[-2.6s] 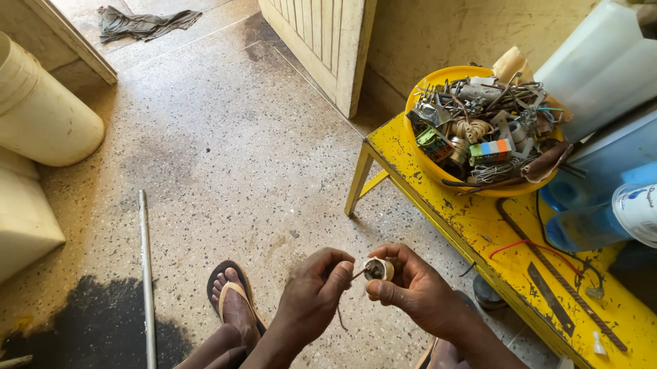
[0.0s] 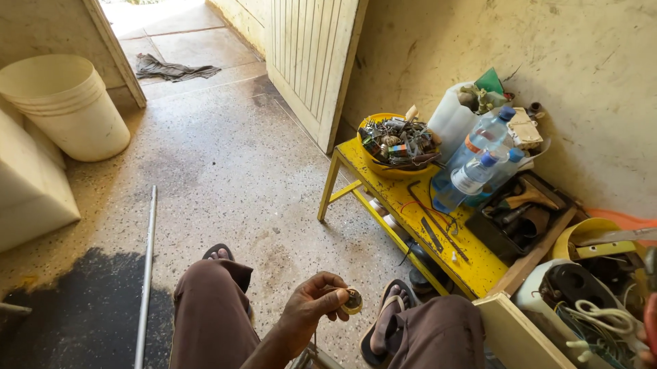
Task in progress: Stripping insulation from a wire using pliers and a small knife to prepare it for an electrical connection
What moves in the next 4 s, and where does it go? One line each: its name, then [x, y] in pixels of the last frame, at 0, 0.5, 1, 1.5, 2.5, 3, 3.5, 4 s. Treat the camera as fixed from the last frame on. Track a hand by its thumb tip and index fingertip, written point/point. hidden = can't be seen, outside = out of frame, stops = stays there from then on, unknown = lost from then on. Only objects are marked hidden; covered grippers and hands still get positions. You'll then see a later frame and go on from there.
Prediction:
cream bulb socket with brown wire: [351, 301] [352, 305] [369, 312] [365, 317] [363, 323] [364, 316] [363, 312] [360, 317]
red-handled pliers: hidden [643, 365] [447, 357] [430, 340] [427, 351] outside outside [417, 356]
left hand: [346, 293]/[343, 291] [347, 304]/[346, 298] [368, 319]/[365, 313] [368, 319]/[364, 312] [365, 323]/[366, 319] [371, 327]/[369, 324] [361, 323]/[361, 319] [356, 317]/[356, 311]

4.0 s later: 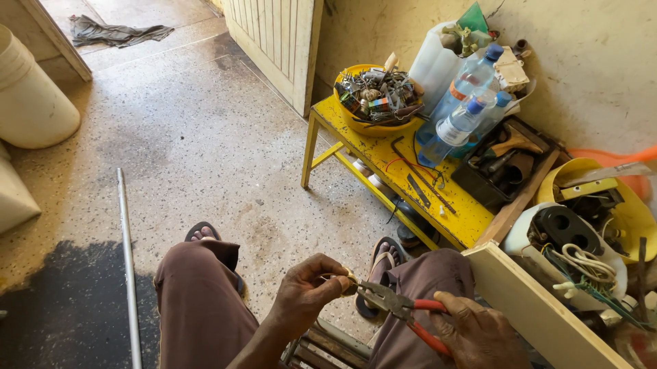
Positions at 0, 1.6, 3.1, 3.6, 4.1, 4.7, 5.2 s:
cream bulb socket with brown wire: [350, 281] [354, 283] [348, 276] [362, 285] [366, 281] [364, 290] [372, 285]
red-handled pliers: [409, 310] [406, 338] [400, 321] [381, 261] [389, 250] [384, 255] [378, 256]
left hand: [345, 281]/[345, 276] [357, 295]/[355, 290] [349, 285]/[349, 281] [350, 285]/[351, 280] [354, 292]/[357, 271] [350, 288]/[350, 289] [355, 284]/[363, 279]
right hand: [443, 336]/[427, 308] outside/[410, 351] [435, 338]/[409, 354] [372, 292]/[367, 280] [361, 295]/[370, 291] [363, 301]/[371, 297] [377, 286]/[372, 289]

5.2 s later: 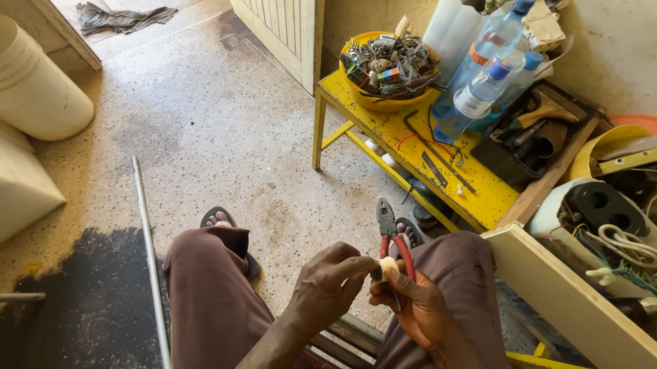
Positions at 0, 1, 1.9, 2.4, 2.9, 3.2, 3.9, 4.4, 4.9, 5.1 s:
red-handled pliers: [391, 238] [397, 234] [404, 233] [404, 228] [398, 231] [399, 229] [410, 226] [417, 226] stops
left hand: [366, 269]/[374, 264] [366, 267]/[369, 259] [366, 262]/[367, 251] [364, 259]/[373, 251] [367, 265]/[370, 266] [367, 268]/[365, 274] [358, 267]/[360, 271] [364, 268]/[363, 273] [371, 272]/[374, 270] [377, 276]/[375, 273]
right hand: [390, 270]/[386, 273] [399, 256]/[379, 259] [403, 254]/[406, 233] [399, 261]/[396, 268] [394, 262]/[390, 264] [388, 268]/[387, 273] [384, 267]/[397, 276] [382, 272]/[400, 276] [391, 270]/[409, 275] [389, 271]/[408, 278]

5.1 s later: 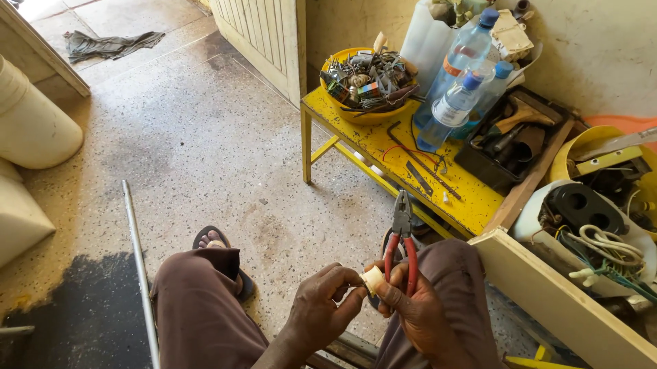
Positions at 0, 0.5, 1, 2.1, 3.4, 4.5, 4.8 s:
cream bulb socket with brown wire: [372, 279] [336, 256] [345, 234] [397, 224] [375, 251] hidden hidden
red-handled pliers: [401, 237] [491, 248] [596, 245] [588, 251] stops
left hand: [364, 290]/[362, 287] [325, 268]/[327, 266] [330, 253]/[338, 245] [359, 293]/[372, 297] [299, 232]/[305, 217] [318, 232]/[328, 226] [316, 235]/[326, 226]
right hand: [377, 284]/[396, 290] [478, 281]/[470, 279] [606, 280]/[623, 268] [407, 217]/[398, 225] [383, 235]/[368, 249] [417, 221]/[415, 219] [459, 232]/[457, 225]

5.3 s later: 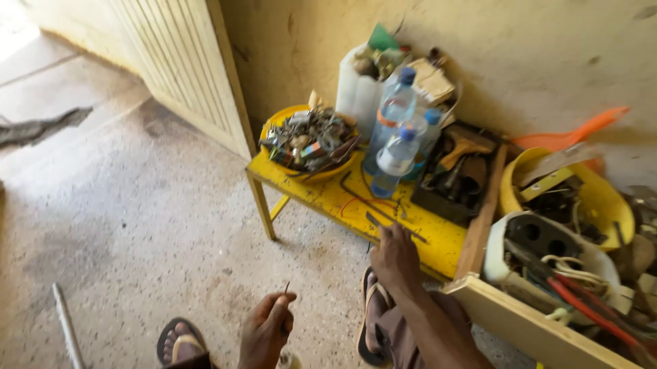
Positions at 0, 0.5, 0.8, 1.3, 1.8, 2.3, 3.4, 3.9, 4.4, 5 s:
cream bulb socket with brown wire: [289, 361] [292, 353] [280, 342] [271, 317] [263, 295] [268, 294] [272, 291] [274, 293] stops
small dark knife blade: [376, 222] [367, 244] [289, 263] [270, 242] [262, 253] stops
left hand: [283, 296]/[297, 298] [283, 292]/[296, 288] [275, 278]/[289, 278] [263, 252]/[271, 254] [259, 257]/[271, 254] [261, 260]/[273, 248] [264, 259]/[272, 262] [260, 265]/[272, 251] stops
right hand: [377, 245]/[381, 225] [369, 248]/[371, 246] [298, 269]/[293, 271] [277, 244]/[278, 251] [272, 261]/[271, 275] [272, 256]/[276, 272] stops

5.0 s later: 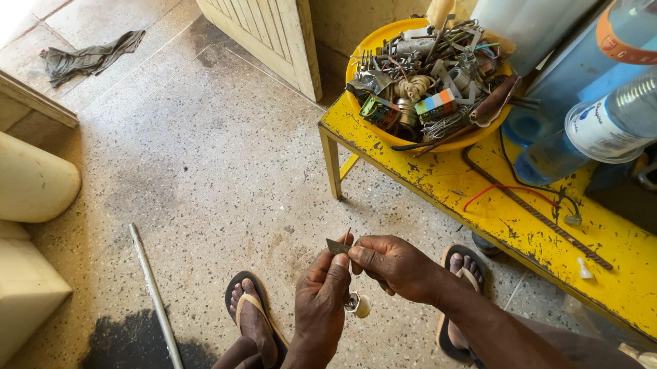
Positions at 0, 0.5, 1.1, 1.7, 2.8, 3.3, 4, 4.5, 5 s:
cream bulb socket with brown wire: [357, 305] [357, 308] [354, 307] [346, 313] [346, 312] [347, 311] [349, 310] [348, 311] [345, 307]
small dark knife blade: [343, 249] [347, 240] [352, 246] [343, 253] [357, 230] [339, 256] [340, 252] [356, 227] [340, 257]
left hand: [342, 257]/[355, 240] [347, 257]/[357, 252] [336, 257]/[341, 255] [341, 259]/[354, 254] [334, 258]/[343, 250] [336, 257]/[348, 261] [344, 260]/[354, 256] [351, 265]/[357, 257] [335, 258]/[339, 260]
right hand: [353, 250]/[358, 271] [360, 239]/[361, 264] [359, 246]/[358, 266] [353, 252]/[357, 273] [366, 233]/[362, 251] [347, 260]/[350, 279] [349, 253]/[354, 268] [363, 230]/[366, 252] [351, 255]/[351, 273]

